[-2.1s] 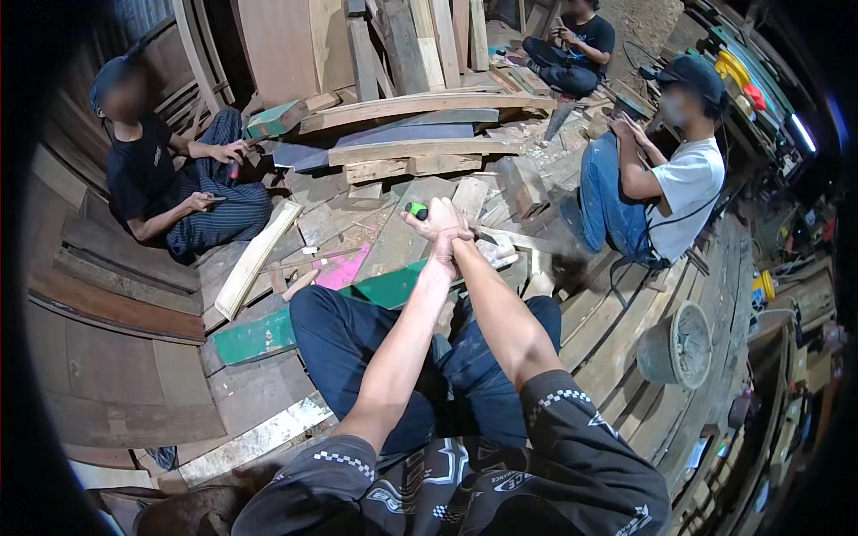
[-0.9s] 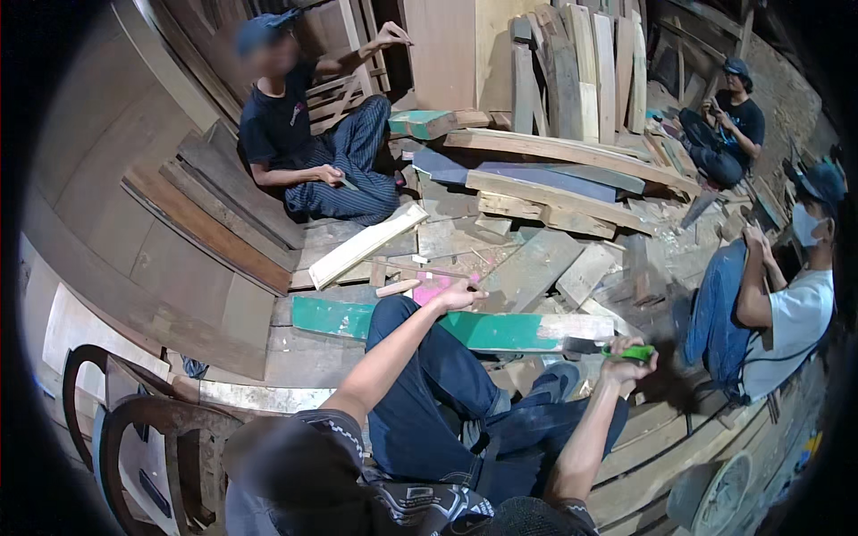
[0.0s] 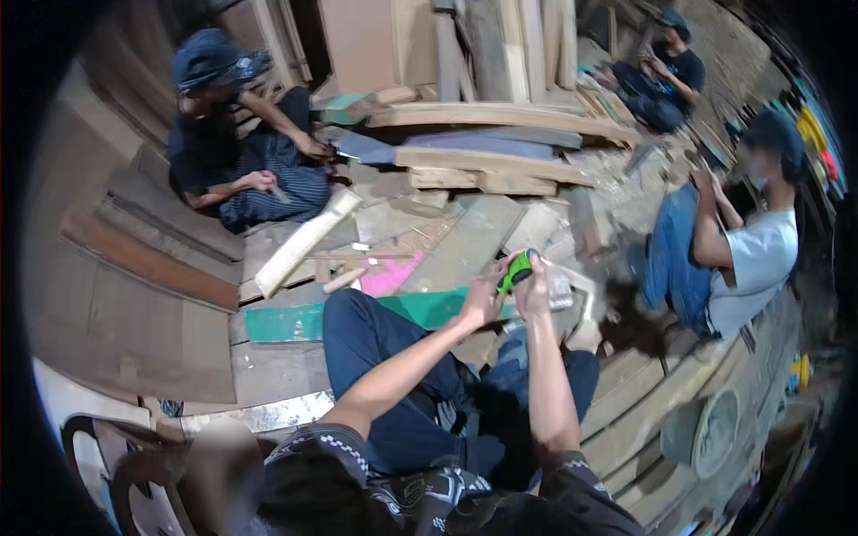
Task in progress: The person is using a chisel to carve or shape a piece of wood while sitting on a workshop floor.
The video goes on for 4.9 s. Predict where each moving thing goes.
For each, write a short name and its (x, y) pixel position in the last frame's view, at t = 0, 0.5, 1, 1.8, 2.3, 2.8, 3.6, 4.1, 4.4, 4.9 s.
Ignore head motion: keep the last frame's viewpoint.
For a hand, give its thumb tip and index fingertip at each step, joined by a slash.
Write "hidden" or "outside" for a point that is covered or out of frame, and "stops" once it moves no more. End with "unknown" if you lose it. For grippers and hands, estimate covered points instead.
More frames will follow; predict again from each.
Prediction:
green-handled chisel: (513, 275) (443, 249) (447, 251) (434, 253) (485, 290) (550, 291) (569, 297) (564, 301) (550, 305) (546, 303)
left hand: (512, 289)/(505, 282) (452, 256)/(456, 270) (456, 261)/(458, 277) (445, 261)/(447, 276) (473, 297)/(477, 290) (468, 301)/(459, 285) (463, 338)/(450, 289) stops
right hand: (533, 257)/(511, 260) (535, 233)/(526, 229) (541, 234)/(532, 230) (527, 234)/(517, 229) (499, 281)/(499, 261) (606, 267)/(582, 273) (628, 287)/(602, 286) (619, 293)/(595, 293) (612, 295)/(587, 294) (608, 287)/(584, 291)

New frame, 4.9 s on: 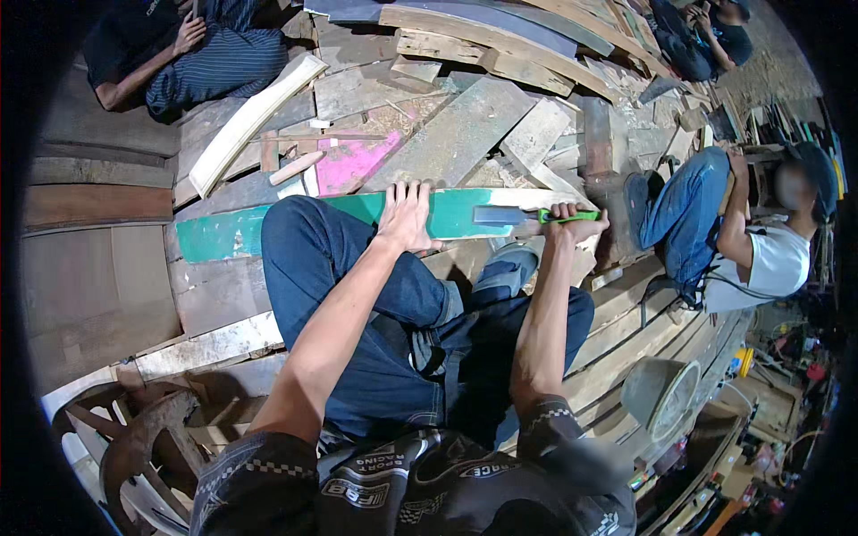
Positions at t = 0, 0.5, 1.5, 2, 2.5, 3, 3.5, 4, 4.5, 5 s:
green-handled chisel: (539, 216) (546, 209) (564, 204) (549, 204) (560, 197) (565, 199) (566, 203) (553, 199) (569, 207) (562, 230)
right hand: (614, 218)/(587, 214) (623, 204)/(593, 199) (635, 191)/(605, 190) (621, 195)/(591, 194) (632, 192)/(602, 188) (633, 196)/(605, 193) (634, 202)/(608, 197) (623, 197)/(596, 195) (638, 206)/(613, 200) (633, 249)/(598, 239)

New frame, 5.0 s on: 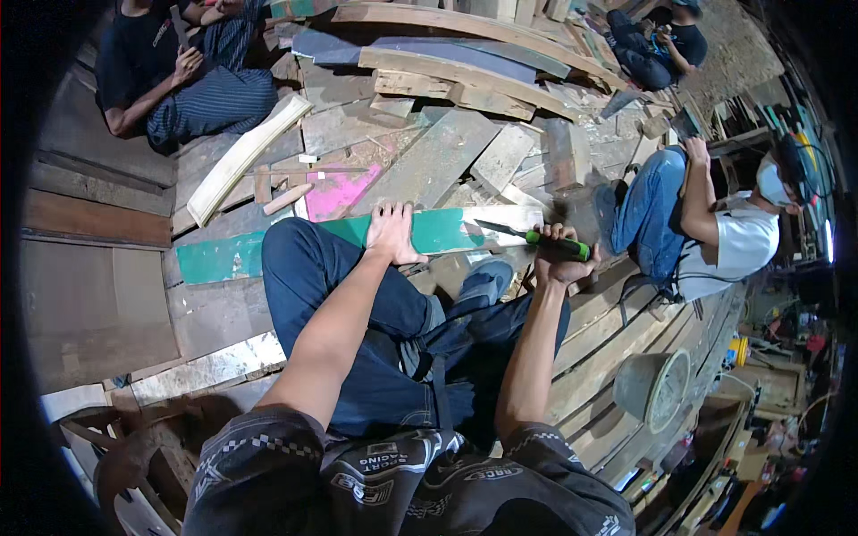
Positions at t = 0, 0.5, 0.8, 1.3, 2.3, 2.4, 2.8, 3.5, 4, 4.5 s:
green-handled chisel: (532, 237) (531, 254) (529, 255) (527, 253) (525, 244) (524, 247) (525, 251) (519, 261) (555, 265) (543, 245)
left hand: (423, 259)/(407, 205) (439, 246)/(426, 212) (449, 232)/(436, 234) (463, 234)/(468, 220) (459, 236)/(464, 235) (458, 237)/(463, 236) (457, 239)/(464, 237) (439, 241)/(434, 227) (439, 249)/(436, 232) (436, 251)/(426, 245)
right hand: (599, 245)/(566, 240) (587, 274)/(565, 264) (592, 279)/(566, 276) (606, 278)/(578, 274) (583, 251)/(567, 237) (582, 254)/(565, 238) (574, 256)/(558, 248) (581, 279)/(553, 263) (622, 278)/(587, 261) (601, 247)/(570, 239)

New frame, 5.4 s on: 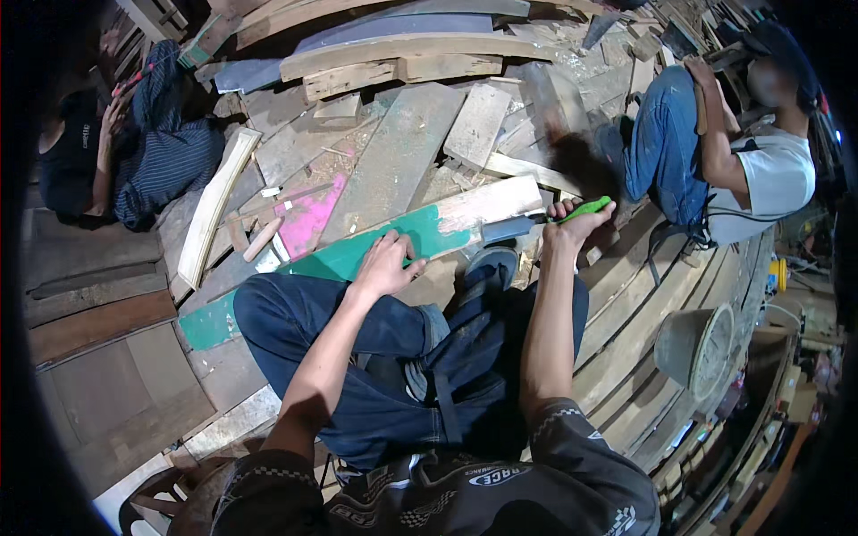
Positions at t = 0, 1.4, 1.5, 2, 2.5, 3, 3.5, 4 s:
green-handled chisel: (550, 218) (540, 217) (542, 217) (557, 216) (526, 217) (538, 217) (532, 222) (526, 223)
left hand: (419, 262)/(405, 254) (474, 293)/(468, 250) (483, 302)/(481, 253) (476, 302)/(473, 252) (479, 302)/(476, 253) (485, 302)/(482, 250) stops
right hand: (621, 209)/(578, 209) (613, 192)/(573, 195) (614, 194)/(572, 195) (632, 205)/(592, 202) (601, 198)/(560, 201) (617, 200)/(574, 197) (606, 206)/(567, 208) (602, 203)/(560, 208)

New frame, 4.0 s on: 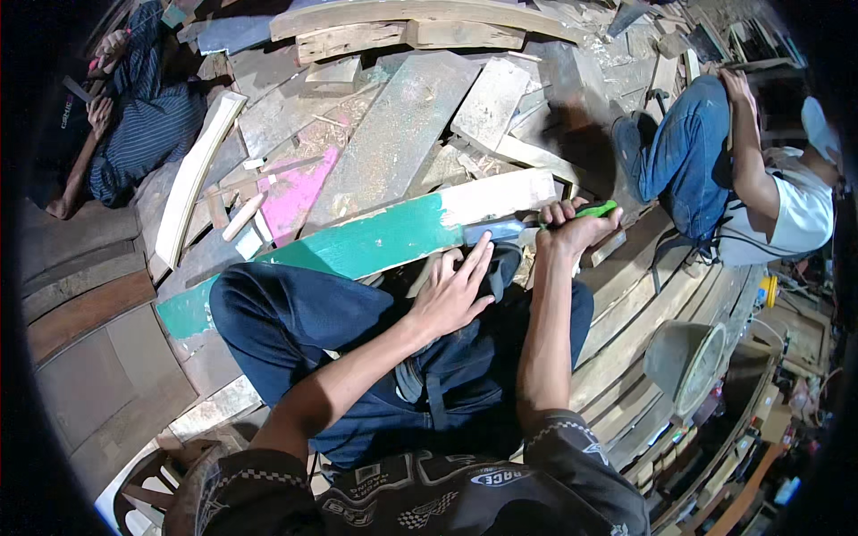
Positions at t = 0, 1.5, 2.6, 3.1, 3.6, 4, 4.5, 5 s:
green-handled chisel: (540, 221) (562, 222) (476, 241) (448, 228) (444, 228) (443, 226) (443, 225) (470, 245)
left hand: (489, 302)/(488, 246) (488, 302)/(490, 248) (476, 264)/(456, 210) (457, 245)/(447, 220) (455, 244)/(443, 217) (455, 241)/(444, 217) (453, 238)/(440, 222) (470, 258)/(459, 228)
right hand: (625, 211)/(579, 210) (641, 226)/(604, 216) (466, 253)/(473, 216) unknown

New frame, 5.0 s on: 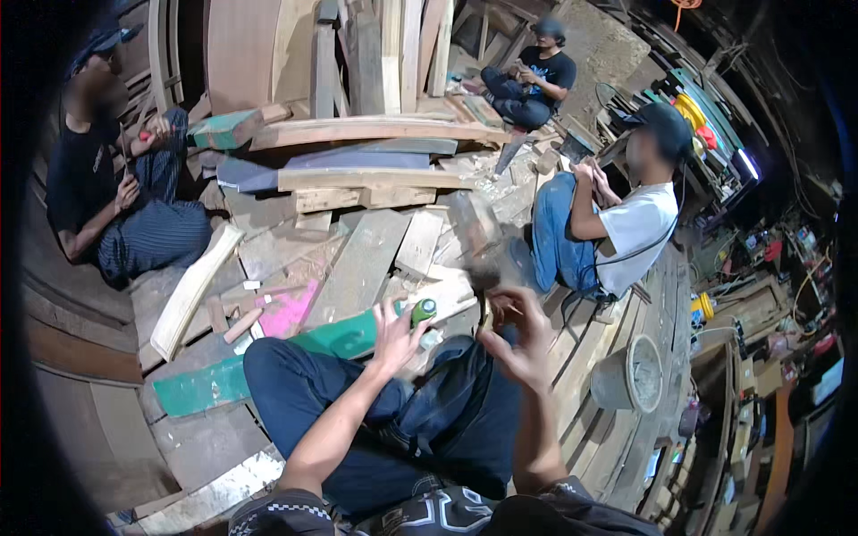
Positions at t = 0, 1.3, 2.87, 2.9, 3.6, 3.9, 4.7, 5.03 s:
green-handled chisel: (424, 312) (472, 303) (476, 298) (478, 297) (462, 305) (471, 300) (458, 307) (476, 296)
left hand: (425, 321)/(415, 303) (479, 408)/(502, 392) (381, 292)/(375, 288) stops
right hand: (478, 332)/(496, 292) (530, 279)/(498, 280) (524, 269)/(503, 278) (528, 270)/(507, 277) (512, 274)/(490, 286) (523, 272)/(500, 282) (508, 271)/(487, 285) (530, 269)/(507, 278)

